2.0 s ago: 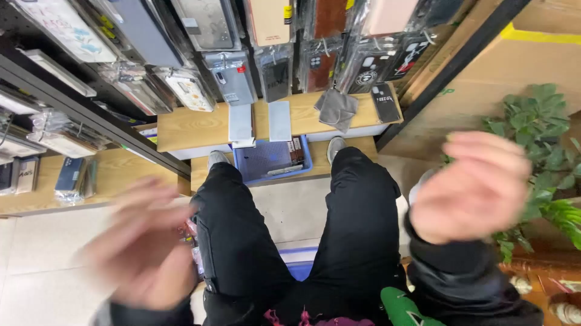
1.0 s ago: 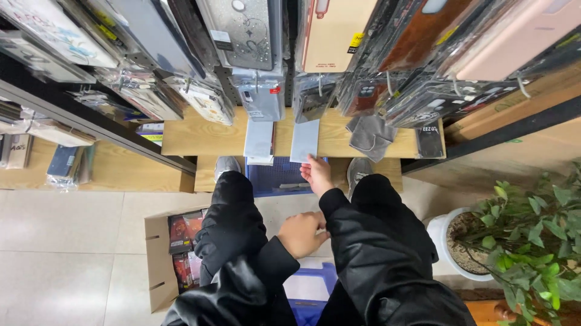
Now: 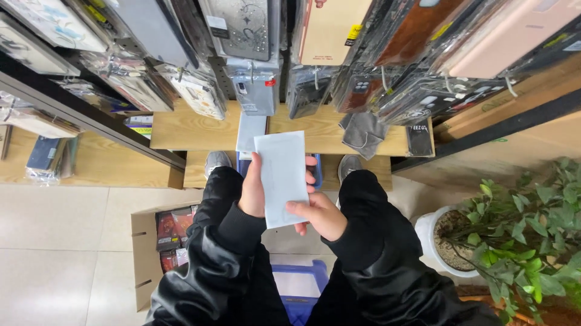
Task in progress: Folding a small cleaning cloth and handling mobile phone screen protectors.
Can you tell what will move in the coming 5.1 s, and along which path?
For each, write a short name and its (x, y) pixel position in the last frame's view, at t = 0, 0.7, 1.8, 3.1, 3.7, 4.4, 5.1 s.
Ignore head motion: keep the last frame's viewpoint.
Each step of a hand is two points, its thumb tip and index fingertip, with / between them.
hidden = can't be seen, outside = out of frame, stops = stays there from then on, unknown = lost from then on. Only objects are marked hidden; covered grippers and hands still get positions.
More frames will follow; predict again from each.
white paper sleeve: (282, 178) (279, 171) (321, 214) (309, 219) (296, 200) (295, 190) (271, 184)
black screen protector with wing logo: hidden (279, 163) (327, 180) (311, 195) (299, 196) (284, 190) (270, 178)
left hand: (248, 153)/(311, 162) (252, 151)/(312, 172) (308, 186)/(342, 216) (288, 180)/(338, 203) (273, 172)/(315, 175) (264, 171)/(301, 169) (241, 156)/(287, 153)
right hand: (286, 204)/(292, 219) (270, 202)/(277, 200) (349, 144)/(331, 132) (342, 143)/(307, 142) (312, 189)/(307, 151) (311, 181)/(315, 147) (283, 241)/(263, 210)

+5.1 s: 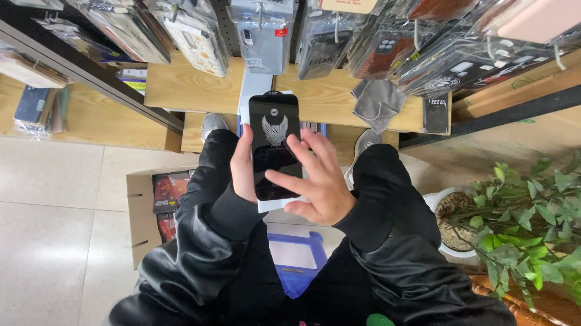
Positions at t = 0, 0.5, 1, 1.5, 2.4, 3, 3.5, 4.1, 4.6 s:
white paper sleeve: (277, 152) (286, 161) (298, 176) (279, 160) (287, 165) (288, 165) (296, 177) (292, 171) (298, 169)
black screen protector with wing logo: (275, 147) (289, 157) (304, 174) (281, 152) (290, 160) (292, 160) (303, 177) (298, 168) (300, 164)
left hand: (242, 120)/(295, 120) (262, 127)/(307, 129) (286, 144)/(323, 151) (256, 123)/(304, 129) (265, 128)/(304, 129) (271, 125)/(309, 129) (284, 141)/(310, 141) (283, 152)/(307, 144) (282, 144)/(311, 141)
right hand: (285, 217)/(265, 182) (297, 202)/(277, 166) (331, 160)/(327, 116) (282, 218)/(262, 183) (289, 205)/(277, 162) (289, 197)/(275, 159) (315, 165)/(311, 123) (323, 148)/(322, 111) (326, 150)/(324, 112)

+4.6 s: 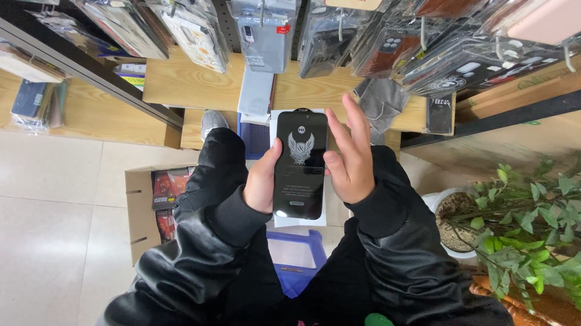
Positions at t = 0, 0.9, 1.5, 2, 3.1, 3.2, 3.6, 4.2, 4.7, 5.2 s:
white paper sleeve: (299, 169) (250, 147) (257, 150) (253, 154) (256, 152) (254, 152) (283, 160) (299, 167) (298, 166) (301, 162)
black screen protector with wing logo: (300, 164) (249, 132) (259, 138) (253, 139) (263, 137) (265, 136) (293, 154) (312, 165) (312, 164) (349, 155)
left hand: (283, 143)/(312, 141) (214, 121)/(255, 103) (222, 123)/(271, 110) (212, 124)/(268, 114) (245, 128)/(259, 111) (253, 129)/(256, 111) (291, 144)/(277, 109) (330, 191)/(305, 114) (331, 192)/(307, 118) (297, 155)/(294, 116)
right hand: (327, 151)/(327, 111) (314, 199)/(290, 168) (294, 227)/(269, 193) (313, 213)/(289, 180) (297, 227)/(276, 194) (296, 227)/(275, 193) (315, 189)/(293, 158) (331, 161)/(323, 125) (324, 151)/(325, 113) (383, 128)/(343, 102)

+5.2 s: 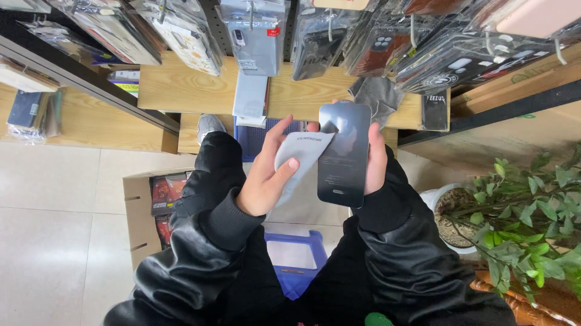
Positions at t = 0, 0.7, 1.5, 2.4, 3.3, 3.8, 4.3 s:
left hand: (291, 157)/(287, 117) (283, 135)/(299, 144) (288, 141)/(306, 142) (293, 136)/(311, 135) (296, 132)/(315, 133) stops
right hand: (376, 127)/(336, 102) (381, 130)/(326, 120) (384, 130)/(325, 121) (376, 122)/(321, 118) (373, 121)/(322, 113) (372, 122)/(321, 115) (374, 123)/(319, 121)

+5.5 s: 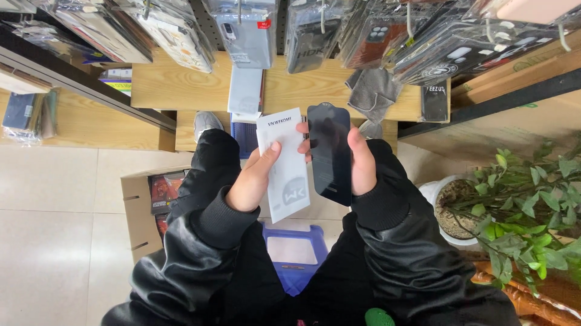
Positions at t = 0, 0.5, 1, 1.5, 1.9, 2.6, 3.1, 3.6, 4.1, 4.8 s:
white paper sleeve: (284, 166) (285, 165) (284, 166) (288, 165) (300, 145) (285, 176) (261, 165) (286, 186) (265, 169) (279, 180)
black screen protector with wing logo: (330, 154) (329, 154) (327, 154) (325, 154) (316, 131) (296, 166) (262, 143) (298, 176) (269, 153) (292, 173)
left hand: (286, 134)/(304, 134) (285, 136)/(302, 136) (286, 133)/(303, 138) (289, 134)/(305, 138) (302, 158)/(312, 130) (273, 153)/(300, 135) (228, 122)/(286, 118) (280, 157)/(314, 156) (238, 125)/(289, 125) (269, 149)/(309, 156)
right hand: (357, 130)/(316, 116) (356, 133)/(317, 115) (354, 132)/(315, 115) (338, 138)/(327, 105) (306, 152)/(334, 105) (305, 168)/(299, 124) (269, 229)/(247, 193) (325, 162)/(312, 116) (269, 225)/(246, 188) (312, 162)/(307, 115)

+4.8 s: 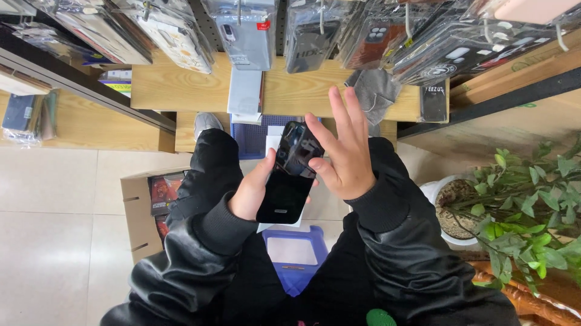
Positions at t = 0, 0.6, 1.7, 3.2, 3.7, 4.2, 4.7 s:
white paper sleeve: (279, 179) (286, 175) (238, 149) (248, 158) (251, 158) (279, 162) (283, 156)
black screen protector with wing logo: (291, 173) (289, 165) (241, 135) (248, 138) (262, 142) (279, 150) (297, 159)
left hand: (269, 148)/(309, 156) (262, 140)/(291, 136) (207, 128)/(250, 110) (211, 128)/(259, 119) (250, 141)/(258, 124) (309, 180)/(282, 109) (316, 182)/(285, 114)
right hand: (311, 161)/(306, 115) (308, 158)/(312, 108) (282, 224)/(260, 187) (292, 218)/(268, 182) (293, 224)/(268, 187) (320, 194)/(290, 155) (306, 157)/(314, 116)

